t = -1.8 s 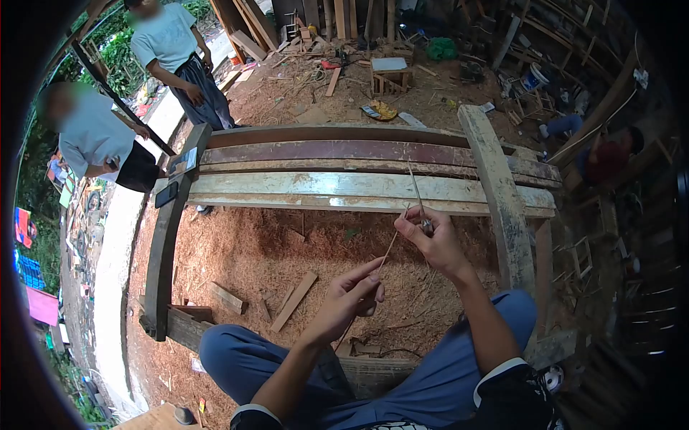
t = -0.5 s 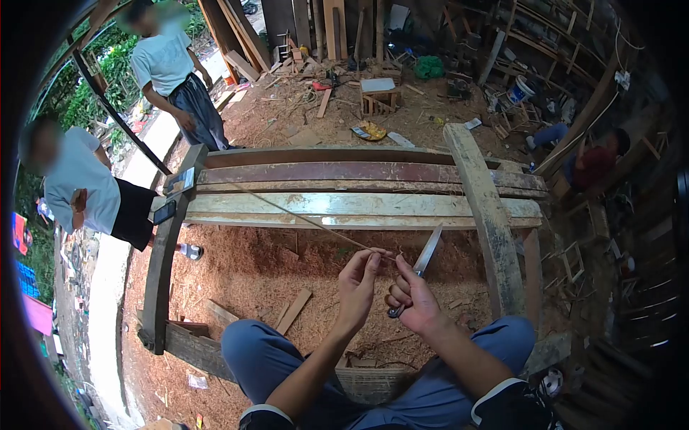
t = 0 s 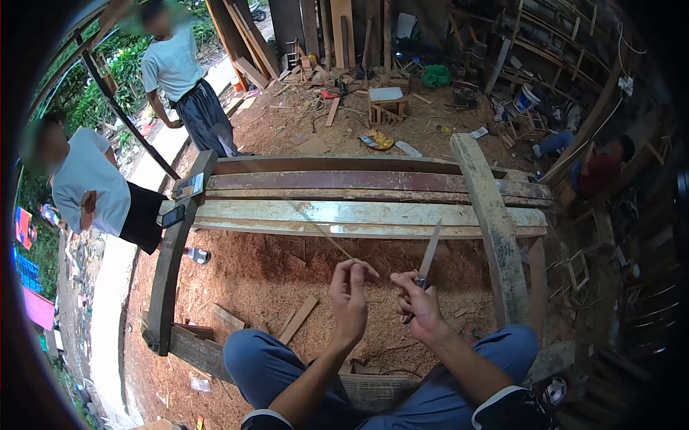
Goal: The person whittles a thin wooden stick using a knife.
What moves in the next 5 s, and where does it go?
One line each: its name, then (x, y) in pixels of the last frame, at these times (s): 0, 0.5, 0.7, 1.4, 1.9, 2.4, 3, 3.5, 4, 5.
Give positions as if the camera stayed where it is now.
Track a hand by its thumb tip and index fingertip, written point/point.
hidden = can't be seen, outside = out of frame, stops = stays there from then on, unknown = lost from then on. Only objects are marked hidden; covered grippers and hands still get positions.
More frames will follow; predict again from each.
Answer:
steel knife with dark handle: (424, 270) (391, 245) (366, 249) (358, 284) (361, 278) (381, 259) (361, 288) (440, 217) (368, 286) (363, 295)
thin wooden stick: (314, 226) (353, 188) (348, 189) (380, 199) (378, 197) (386, 205) (382, 202) (412, 238) (393, 210) (393, 209)
left hand: (357, 266)/(366, 266) (352, 269)/(359, 268) (347, 269)/(353, 269) (360, 288)/(361, 283) (363, 290)/(362, 269) (367, 295)/(373, 281) (358, 284)/(364, 272) (375, 308)/(384, 292) (365, 291)/(374, 280) (363, 296)/(367, 277)
right hand: (397, 276)/(402, 282) (383, 258)/(391, 268) (367, 261)/(377, 260) (365, 291)/(362, 266) (369, 286)/(371, 264) (391, 259)/(395, 242) (368, 294)/(373, 274) (449, 226)/(449, 215) (371, 295)/(377, 275) (365, 303)/(375, 284)

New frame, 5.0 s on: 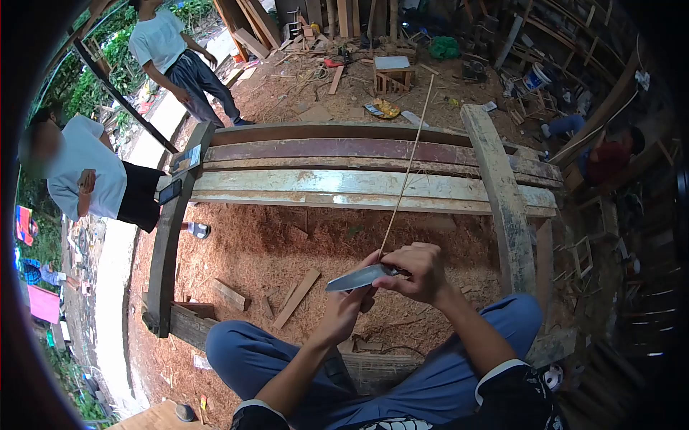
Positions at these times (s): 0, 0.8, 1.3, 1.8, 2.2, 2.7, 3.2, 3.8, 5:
steel knife with dark handle: (370, 275) (383, 266) (398, 222) (388, 235) (393, 244) (392, 233) (388, 250) (379, 248) (389, 216)
thin wooden stick: (406, 180) (402, 169) (381, 170) (369, 198) (395, 221) (372, 244) (373, 266) (369, 279) (377, 256)
left hand: (370, 277)/(374, 255) (375, 279)/(373, 252) (358, 275)/(369, 257) (366, 251)/(375, 234) (381, 269)/(393, 257) (366, 258)/(377, 243) (371, 270)/(382, 274) (375, 267)/(382, 250) (374, 260)/(383, 253)
right hand: (373, 286)/(383, 263) (384, 278)/(404, 252) (399, 233)/(420, 216) (389, 248)/(410, 228) (401, 252)/(423, 231) (396, 245)/(417, 226) (395, 255)/(418, 237) (384, 260)/(403, 239) (386, 234)/(386, 237)

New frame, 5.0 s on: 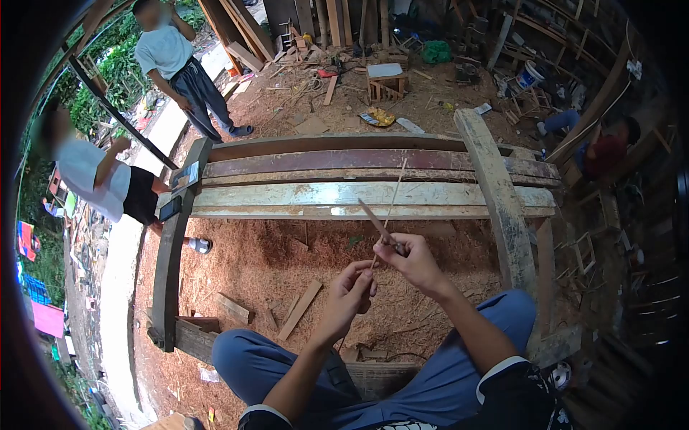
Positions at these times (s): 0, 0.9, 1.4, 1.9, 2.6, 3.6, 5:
steel knife with dark handle: (382, 229) (413, 204) (402, 217) (359, 269) (359, 282) (361, 264) (372, 257)
thin wooden stick: (371, 269) (403, 226) (401, 229) (375, 199) (396, 183) (358, 176) (391, 204)
left hand: (369, 272)/(377, 265) (373, 276)/(381, 272) (381, 279)/(385, 262) (357, 271)/(363, 253) (358, 285)/(364, 258) (341, 277)/(345, 258) (358, 291)/(367, 272)
right hand: (379, 247)/(380, 250) (403, 222)/(403, 234) (393, 234)/(396, 241) (360, 282)/(368, 265) (367, 291)/(376, 265) (369, 278)/(379, 253) (374, 267)/(384, 246)

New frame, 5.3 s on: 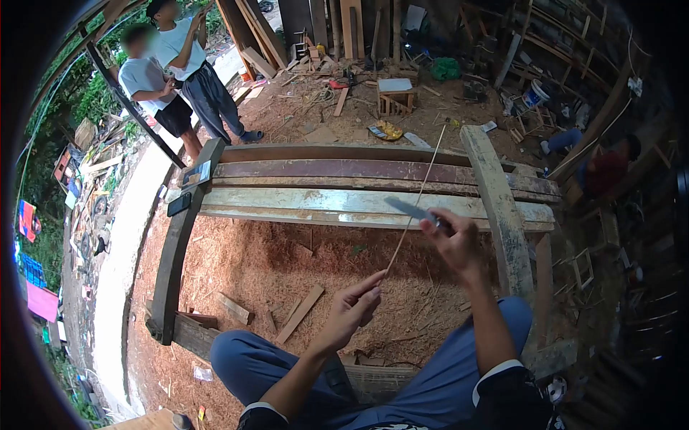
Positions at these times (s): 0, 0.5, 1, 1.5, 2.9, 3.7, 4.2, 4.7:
steel knife with dark handle: (419, 214) (371, 257) (373, 268) (409, 218) (372, 252) (405, 212) (395, 237) (392, 246)
thin wooden stick: (410, 220) (399, 202) (404, 207) (396, 225) (362, 247) (376, 272) (376, 291) (371, 291)
left hand: (376, 290)/(383, 271) (368, 281)/(376, 269) (371, 286)/(378, 287) (367, 289)/(375, 277) (357, 267)/(367, 274) (369, 266)/(384, 280) (378, 249)/(388, 260) (376, 252)/(382, 264)
right hand: (415, 228)/(422, 221) (377, 265)/(385, 250) (377, 280)/(390, 261) (411, 231)/(422, 221) (380, 262)/(386, 244) (411, 224)/(420, 210) (403, 251)/(411, 231) (397, 257)/(404, 239)

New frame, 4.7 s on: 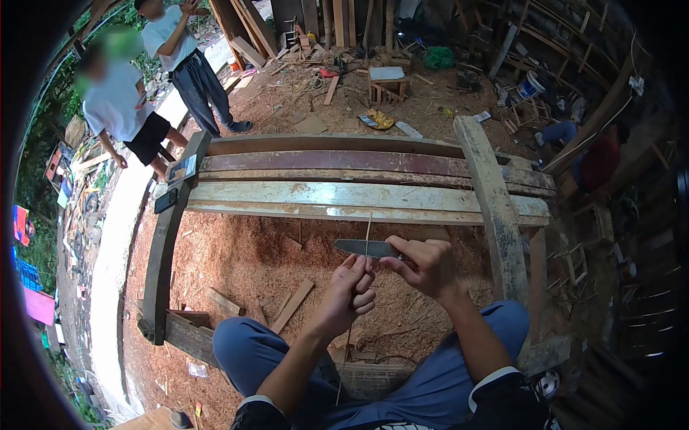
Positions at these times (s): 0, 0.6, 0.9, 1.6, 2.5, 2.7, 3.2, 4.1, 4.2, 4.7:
steel knife with dark handle: (379, 249) (387, 228) (378, 230) (395, 213) (371, 236) (386, 203) (343, 266) (342, 280) (343, 284) (394, 216)
thin wooden stick: (356, 299) (343, 308) (346, 307) (342, 295) (347, 267) (365, 253) (362, 240) (369, 234) (370, 238) (366, 244)
left hand: (362, 257)/(368, 270) (347, 257)/(354, 269) (350, 252)/(357, 265) (343, 253)/(356, 256) (348, 270)/(352, 260) (354, 271)/(359, 261) (345, 273)/(351, 270) (347, 280)/(354, 265) stops
right hand: (385, 262)/(392, 241) (392, 240)/(404, 223) (380, 246)/(386, 239) (400, 233)/(407, 227) (355, 238)/(357, 240) (378, 218)/(375, 222) (348, 279)/(357, 260) (350, 293)/(359, 268) (352, 297)/(361, 269) (395, 228)/(404, 218)

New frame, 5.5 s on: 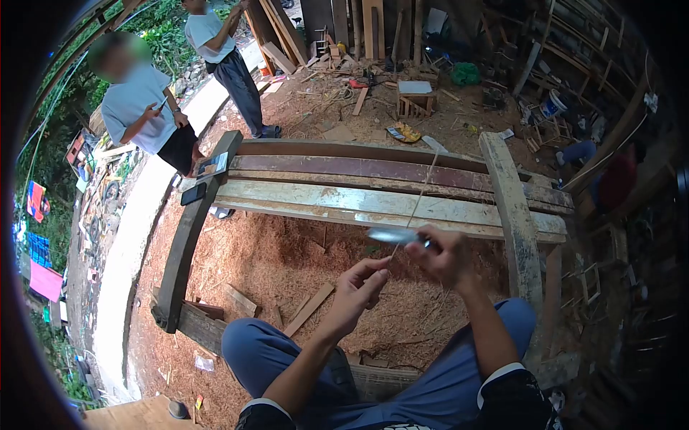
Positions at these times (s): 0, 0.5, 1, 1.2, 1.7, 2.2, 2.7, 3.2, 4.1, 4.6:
steel knife with dark handle: (404, 236) (398, 243) (376, 276) (384, 270) (453, 200) (381, 274) (395, 264) (395, 252) (384, 275) (385, 275)
thin wooden stick: (401, 240) (395, 235) (401, 235) (403, 233) (414, 251) (408, 236) (408, 230) (405, 236) stops
left hand: (383, 272)/(390, 263) (380, 266)/(385, 261) (379, 274)/(383, 258) (383, 275)/(389, 254) (393, 287)/(403, 275) (388, 276)/(392, 256) (390, 271)/(395, 253) (386, 274)/(392, 262) (389, 273)/(396, 269) (388, 276)/(393, 278)
right hand: (407, 248)/(415, 239) (398, 258)/(408, 247) (383, 284)/(398, 267) (389, 281)/(404, 262) (451, 212)/(463, 213) (383, 287)/(398, 267) (399, 274)/(417, 255) (398, 264)/(417, 253) (392, 277)/(411, 264) (388, 288)/(411, 268)

